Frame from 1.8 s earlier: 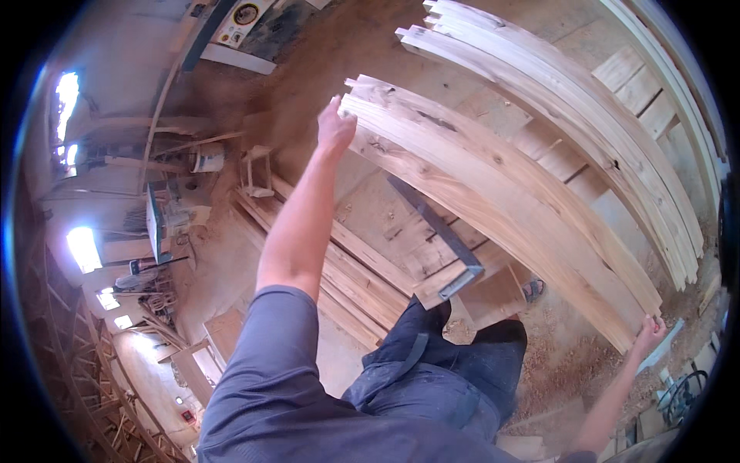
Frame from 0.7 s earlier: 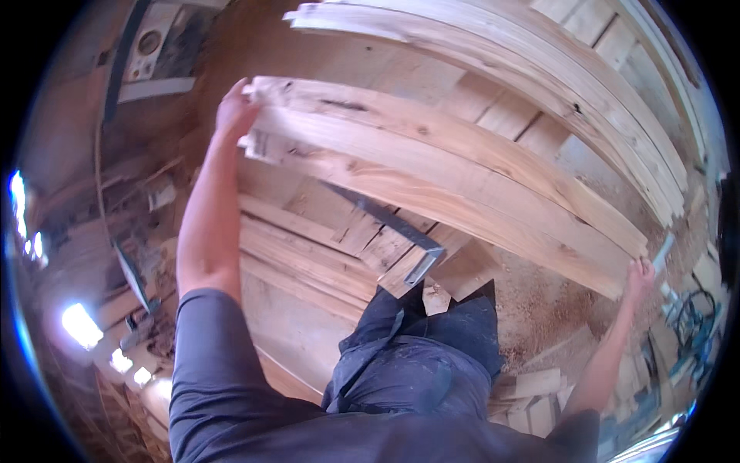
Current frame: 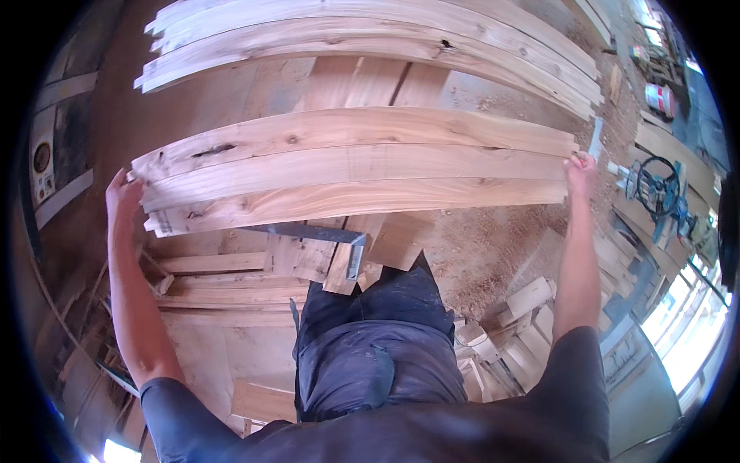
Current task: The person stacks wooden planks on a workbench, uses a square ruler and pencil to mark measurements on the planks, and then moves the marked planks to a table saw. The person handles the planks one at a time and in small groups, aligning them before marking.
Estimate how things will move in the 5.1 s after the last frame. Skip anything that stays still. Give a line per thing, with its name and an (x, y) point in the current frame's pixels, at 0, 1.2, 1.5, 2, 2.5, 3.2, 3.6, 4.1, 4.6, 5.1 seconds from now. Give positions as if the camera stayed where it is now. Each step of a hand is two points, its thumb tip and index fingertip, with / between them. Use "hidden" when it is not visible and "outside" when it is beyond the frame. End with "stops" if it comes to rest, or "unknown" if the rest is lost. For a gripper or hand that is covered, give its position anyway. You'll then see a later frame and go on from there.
red pencil: hidden (570, 187) (576, 188) hidden hidden hidden (585, 174) hidden hidden hidden
curved plank with two pencil lines: (353, 163) (358, 159) (358, 159) (358, 159) (358, 159) (358, 159) (367, 158) (352, 161) (344, 159) (344, 157)
left hand: (140, 178)/(126, 169) (140, 204)/(141, 199) (143, 211)/(135, 202) (140, 211)/(129, 210) (140, 205)/(131, 204) (138, 205)/(126, 202) (134, 187)/(127, 186) (139, 182)/(138, 171) (140, 181)/(124, 177) (140, 186)/(127, 178)
right hand: (565, 160)/(576, 153) (563, 186)/(571, 178) (563, 184)/(571, 179) (563, 185)/(570, 179) (565, 180)/(571, 174) (566, 178)/(570, 176) (575, 171)/(581, 169) (570, 160)/(577, 154) (573, 154)/(578, 148) (570, 152)/(578, 147)

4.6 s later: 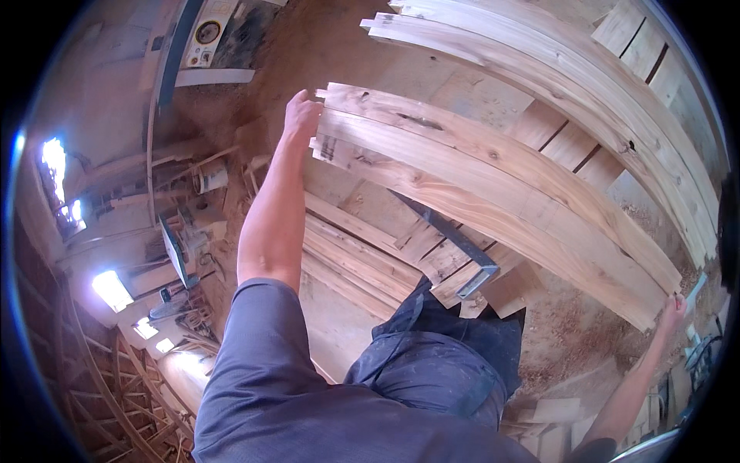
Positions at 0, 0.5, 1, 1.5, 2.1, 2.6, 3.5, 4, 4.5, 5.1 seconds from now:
metal try square: (460, 241) (460, 241) (460, 241) (425, 256) (422, 213) (510, 189) (515, 193) (518, 190) (517, 191) (547, 209)
red pencil: hidden hidden (675, 291) (677, 296) (636, 333) (602, 323) (525, 264) (544, 228) (534, 210) (541, 288)
left hand: (323, 105)/(306, 93) (319, 108)/(308, 95) (476, 290)/(465, 275) (437, 305)/(430, 297) (417, 289)/(418, 292) (449, 246)/(462, 239) (449, 246)/(463, 240) (454, 251)/(466, 241) (450, 249)/(467, 242) (477, 264)/(492, 257)
right hand: (672, 295)/(677, 292) (671, 291)/(678, 290) (669, 291)/(676, 288) (671, 291)/(679, 291) (620, 333)/(631, 331) (582, 330)/(595, 326) (512, 282)/(521, 281) (534, 259)/(543, 243) (525, 248)/(536, 224) (538, 318)/(543, 304)

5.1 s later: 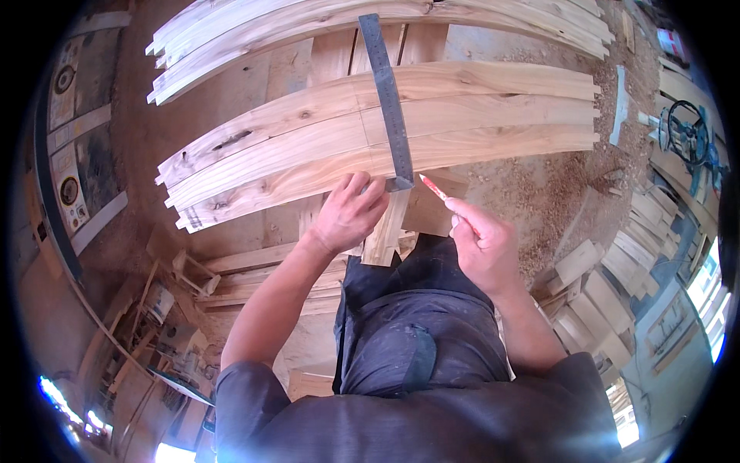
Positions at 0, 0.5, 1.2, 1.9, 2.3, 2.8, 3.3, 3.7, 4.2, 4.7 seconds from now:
metal try square: (393, 118) (390, 121) (391, 120) (390, 117) (354, 141) (336, 224) stops
red pencil: (437, 191) (445, 190) (431, 173) (413, 134) (454, 234) (597, 139) hidden hidden hidden (616, 116)
curved plank with two pencil lines: (376, 125) (376, 125) (376, 125) (376, 125) (376, 125) (376, 125) (371, 105) (375, 109) (376, 126) (412, 140)
left hand: (371, 214)/(378, 198) (371, 213)/(377, 198) (377, 212)/(380, 200) (381, 210)/(380, 202) (373, 227)/(376, 215) (384, 236)/(377, 226) (417, 180)/(385, 169) (390, 157)/(366, 166) (391, 160)/(371, 167) (388, 117)/(334, 162)
right hand: (457, 220)/(451, 204) (460, 214)/(457, 197) (448, 200)/(446, 178) (430, 169)/(419, 147) (471, 257)/(464, 248) (589, 154)/(590, 144) (581, 101)/(577, 95) (577, 97)/(573, 93) (598, 113)/(602, 113) (609, 136)/(611, 118)

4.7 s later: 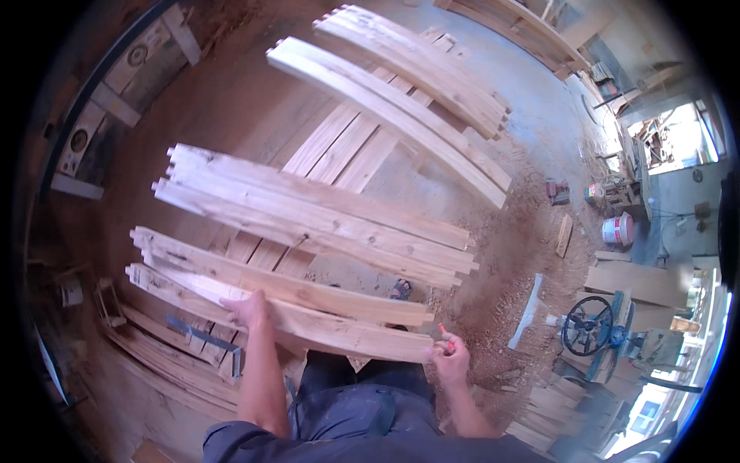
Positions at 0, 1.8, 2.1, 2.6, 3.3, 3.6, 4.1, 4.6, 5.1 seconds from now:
curved plank with long dark knot: (272, 285) (272, 285) (242, 286) (258, 291) (257, 314) (257, 314) hidden hidden hidden
curved plank with two pencil lines: (277, 315) (382, 136) stops
curved plank with dark-stained end: (220, 313) (220, 313) (220, 313) (247, 330) (243, 329) (243, 329) hidden hidden hidden
stack of curved tenoned planks: (312, 216) (298, 225) (268, 258) (281, 267) (303, 286) (236, 189) stops
curved plank with oval knot: (410, 106) (410, 106) (410, 106) (410, 106) (410, 106) (410, 106) (392, 114) (399, 114) (400, 114)
left hand: (260, 295)/(222, 304) (340, 194)/(327, 196) (304, 217)/(298, 221) (322, 237)/(318, 239) (359, 269)/(346, 254) (398, 221)/(380, 218) (434, 177)/(408, 182) (407, 118)/(374, 115) (405, 100)/(365, 97)
right hand: (428, 352)/(442, 336) (469, 262)/(461, 263) (444, 288)/(437, 288) (455, 304)/(454, 297) (524, 288)/(523, 284) (523, 247)/(519, 245) (505, 208)/(503, 202) (512, 178)/(507, 176) (524, 188)/(522, 178)

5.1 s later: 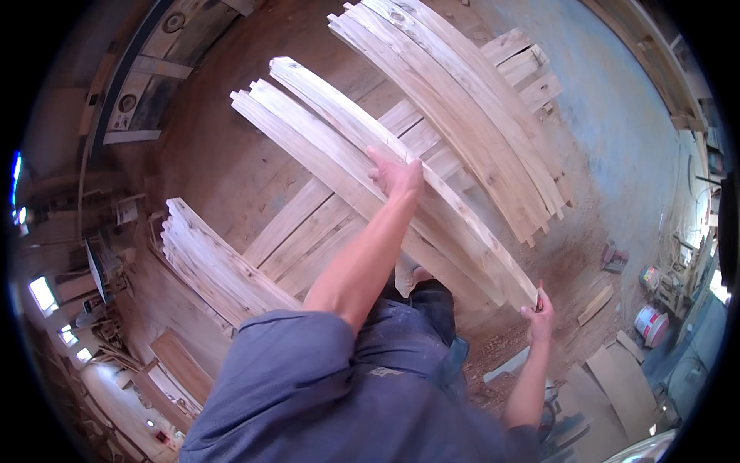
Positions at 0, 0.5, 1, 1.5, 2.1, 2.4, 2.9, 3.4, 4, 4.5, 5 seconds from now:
red pencil: hidden (476, 328) (493, 315) (530, 321) (519, 285) (518, 289) (517, 295) (515, 301) hidden hidden hidden
curved plank with two pencil lines: (364, 199) (364, 199) (364, 199) (364, 199) (364, 199) (364, 199) (364, 199) (364, 199) (326, 167) (324, 172) (347, 190)
curved plank with oval knot: (416, 168) (338, 224) (347, 228) (350, 226) (339, 227) stops
pale curved tenoned plank: (376, 179) (376, 179) (376, 179) (376, 179) (402, 198) (410, 184) (382, 197) (369, 181) stops
left hand: (416, 164)/(364, 151) (333, 229)/(320, 201) (322, 208)/(329, 208) (317, 180)/(294, 158) (364, 189)/(387, 156) (380, 163)/(400, 142) (346, 162)/(349, 145) (272, 136)/(261, 118) (239, 97)/(237, 86) (236, 93)/(239, 84) (221, 108)/(223, 97)
right hand: (522, 309)/(536, 287) (451, 358)/(471, 334) (460, 329)/(479, 315) (506, 311)/(518, 309) (518, 295)/(515, 293) (522, 282)/(514, 294) (503, 273)/(495, 284) (495, 304)/(503, 300) (502, 304)/(513, 301) (503, 307)/(511, 304) (509, 291)/(521, 287)

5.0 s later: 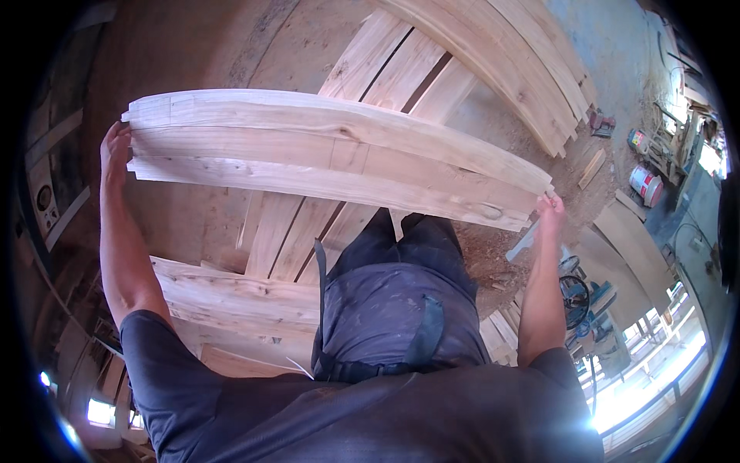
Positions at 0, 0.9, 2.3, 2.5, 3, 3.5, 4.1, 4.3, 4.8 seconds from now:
left hand: (125, 134)/(121, 120) (134, 162)/(120, 158) (128, 164)/(118, 157) (119, 160)/(113, 153) (138, 153)/(133, 139) (139, 148)/(134, 134) (139, 141)/(136, 132) (131, 162)/(123, 153) (118, 186)/(111, 174)
right hand: (538, 198)/(547, 189) (531, 219)/(538, 210) (544, 212)/(549, 206) (537, 191)/(546, 183) (558, 197)/(565, 190) (552, 184)/(556, 179) (553, 182)/(556, 180) (551, 184)/(556, 180) (531, 201)/(536, 200)

